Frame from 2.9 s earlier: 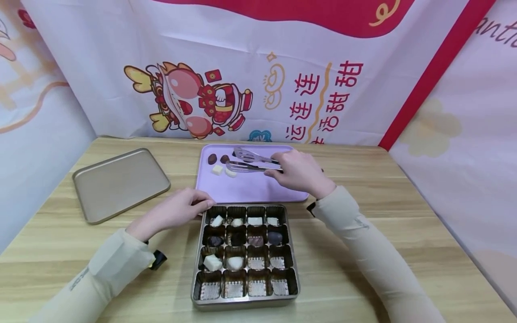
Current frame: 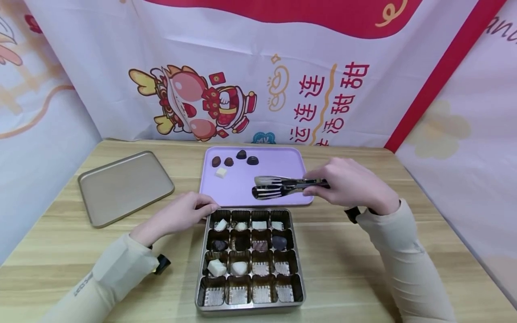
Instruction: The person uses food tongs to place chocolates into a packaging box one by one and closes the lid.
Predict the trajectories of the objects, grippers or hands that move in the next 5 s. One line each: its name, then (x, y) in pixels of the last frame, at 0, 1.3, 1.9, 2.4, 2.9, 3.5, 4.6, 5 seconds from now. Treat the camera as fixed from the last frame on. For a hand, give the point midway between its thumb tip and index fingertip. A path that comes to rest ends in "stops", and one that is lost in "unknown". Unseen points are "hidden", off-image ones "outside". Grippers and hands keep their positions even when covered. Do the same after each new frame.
metal food tongs: (289, 186) (289, 238) (293, 235) (296, 207) (271, 167) (238, 163) (254, 168) (266, 170)
square white chocolate: (221, 172) (221, 172) (221, 172) (221, 172) (221, 172) (221, 172) (230, 172) (242, 173)
right hand: (303, 192) (302, 239) (301, 233) (303, 207) (278, 172) (245, 167) (261, 177) (273, 178)

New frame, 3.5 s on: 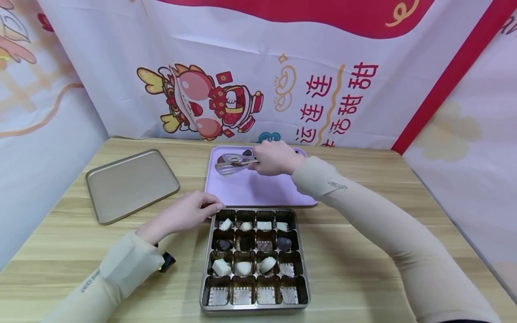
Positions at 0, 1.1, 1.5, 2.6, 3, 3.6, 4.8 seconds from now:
metal food tongs: (244, 162) (260, 168) (272, 171) (303, 185) (313, 204) (319, 236) (315, 218)
square white chocolate: (225, 170) (236, 172) (248, 173) hidden hidden hidden (287, 268)
right hand: (250, 167) (267, 177) (279, 179) (311, 193) (322, 208) (332, 240) (319, 220)

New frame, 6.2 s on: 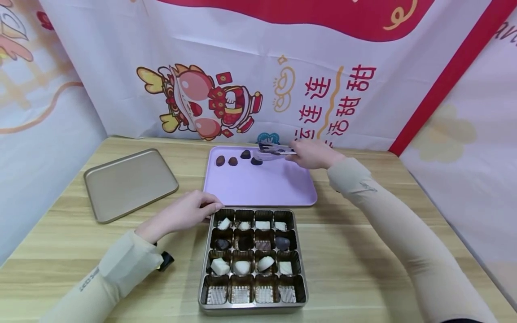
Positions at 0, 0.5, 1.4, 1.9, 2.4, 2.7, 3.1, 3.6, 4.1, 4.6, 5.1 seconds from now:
metal food tongs: (279, 152) (274, 156) (280, 157) (285, 167) (276, 179) (267, 195) (251, 236) (242, 262) (244, 262) (255, 230) (273, 172)
round ridged dark chocolate: (256, 161) (256, 161) (260, 157) (262, 166) (248, 180) (241, 200) (228, 236) (212, 282) (213, 290) (215, 295) (215, 295)
right hand: (285, 157) (279, 162) (285, 163) (292, 175) (288, 186) (282, 201) (270, 234) (266, 256) (261, 254) (269, 229) (281, 179)

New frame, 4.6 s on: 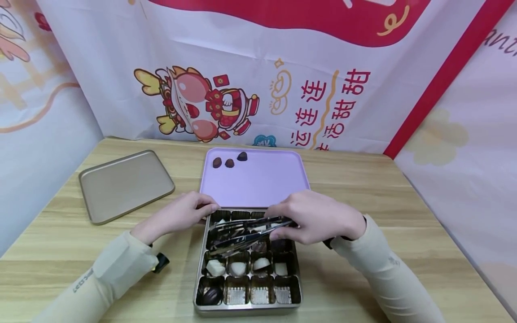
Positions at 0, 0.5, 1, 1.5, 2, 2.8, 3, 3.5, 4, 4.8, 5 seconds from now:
metal food tongs: (251, 231) (269, 173) (251, 157) (246, 160) (260, 164) (273, 180) (274, 183) (275, 189) (270, 225) (264, 262) (264, 262)
small round brown chocolate: (229, 163) (229, 163) (229, 163) (229, 163) (237, 165) (247, 181) (247, 185) (244, 192) (241, 225) (236, 284) (236, 285)
right hand: (265, 230) (277, 180) (258, 164) (252, 168) (267, 172) (279, 186) (281, 190) (284, 197) (281, 226) (273, 257) (273, 257)

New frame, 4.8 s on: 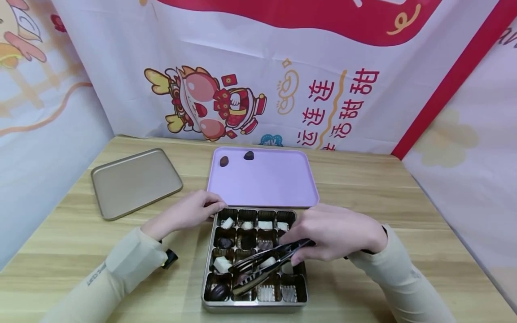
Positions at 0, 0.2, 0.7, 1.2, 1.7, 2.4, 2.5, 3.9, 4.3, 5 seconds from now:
metal food tongs: (271, 260) (271, 260) (271, 252) (279, 200) (268, 149) (268, 152) (268, 154) (302, 232) (300, 264) (286, 189)
small round brown chocolate: (243, 281) (243, 282) (243, 292) stops
heart-shaped dark chocolate: (249, 155) (249, 155) (249, 155) (249, 155) (249, 155) (250, 156) (250, 157) (269, 240) (266, 276) (267, 291)
right hand: (280, 255) (280, 255) (281, 247) (285, 201) (274, 156) (271, 160) (272, 161) (310, 233) (311, 262) (293, 194)

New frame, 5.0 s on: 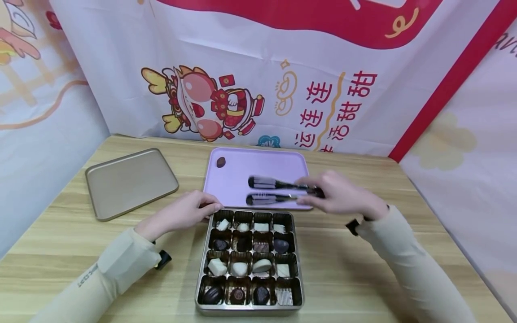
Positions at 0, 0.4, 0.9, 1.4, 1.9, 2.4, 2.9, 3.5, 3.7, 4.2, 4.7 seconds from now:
metal food tongs: (283, 190) (251, 161) (232, 163) (235, 162) (263, 171) (292, 207) (311, 228) (322, 261) (322, 266) (320, 240) (320, 180)
oval brown chocolate: (221, 161) (221, 161) (221, 161) (221, 161) (242, 169) (262, 210) (273, 232) (285, 278) (286, 285) (284, 294) (284, 294)
right hand: (289, 196) (259, 169) (239, 171) (240, 169) (273, 180) (302, 212) (321, 232) (334, 262) (332, 266) (330, 242) (325, 190)

